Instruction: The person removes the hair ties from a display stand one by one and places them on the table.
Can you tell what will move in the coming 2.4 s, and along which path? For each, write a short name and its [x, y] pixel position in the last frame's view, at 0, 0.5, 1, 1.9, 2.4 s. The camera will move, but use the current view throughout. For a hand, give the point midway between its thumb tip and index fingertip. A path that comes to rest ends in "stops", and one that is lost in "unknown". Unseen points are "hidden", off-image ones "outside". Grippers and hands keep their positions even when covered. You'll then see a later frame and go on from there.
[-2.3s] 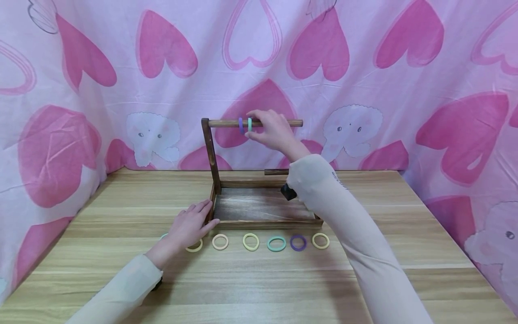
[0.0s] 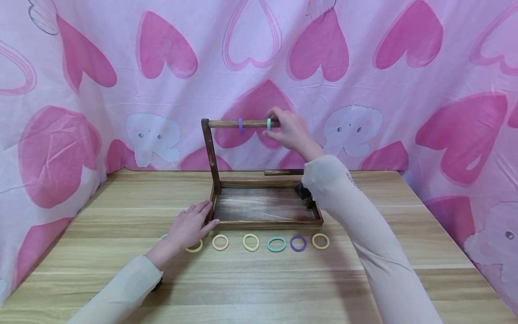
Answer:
mint green hair tie: [269, 124] [278, 124] [287, 123] [302, 123] [307, 125]
right hand: [266, 126] [276, 126] [285, 126] [299, 126] [304, 125]

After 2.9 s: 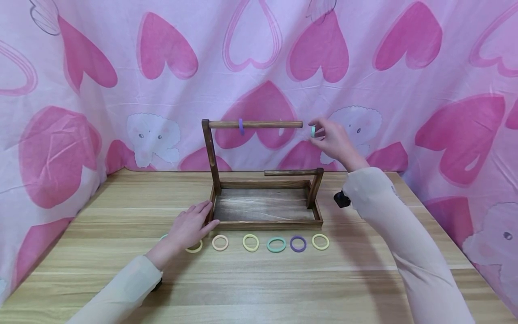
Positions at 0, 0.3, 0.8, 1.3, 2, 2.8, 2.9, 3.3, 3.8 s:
mint green hair tie: [312, 131] [314, 137] [316, 145] [322, 152] [329, 165] [337, 191] [338, 194] [339, 205] [340, 219]
right hand: [310, 131] [311, 137] [315, 144] [320, 152] [328, 165] [337, 192] [338, 195] [339, 206] [340, 221]

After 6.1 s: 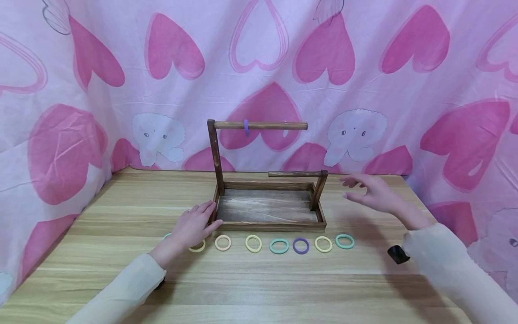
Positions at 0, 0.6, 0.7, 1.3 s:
right hand: [345, 189] [344, 158] [342, 150] [330, 123]

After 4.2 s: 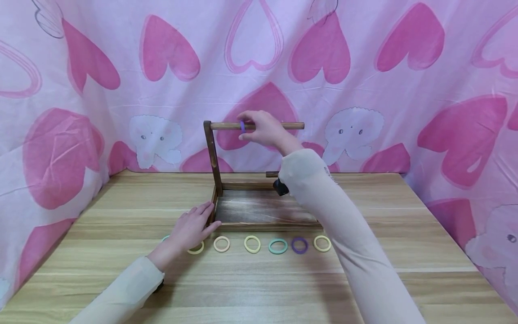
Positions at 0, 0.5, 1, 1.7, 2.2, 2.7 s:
purple hair tie: [242, 127] [247, 126] [259, 125] [273, 122] [282, 123] [291, 123]
right hand: [237, 128] [242, 128] [254, 126] [269, 123] [278, 123] [285, 125]

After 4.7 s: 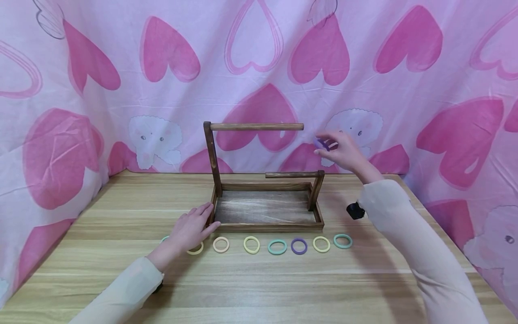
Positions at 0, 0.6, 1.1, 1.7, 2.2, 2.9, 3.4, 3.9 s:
purple hair tie: [322, 144] [329, 160] [334, 169] [344, 188] [353, 203] [360, 222] [364, 233] [367, 238]
right hand: [317, 144] [325, 160] [332, 169] [341, 187] [352, 202] [359, 223] [361, 235] [363, 239]

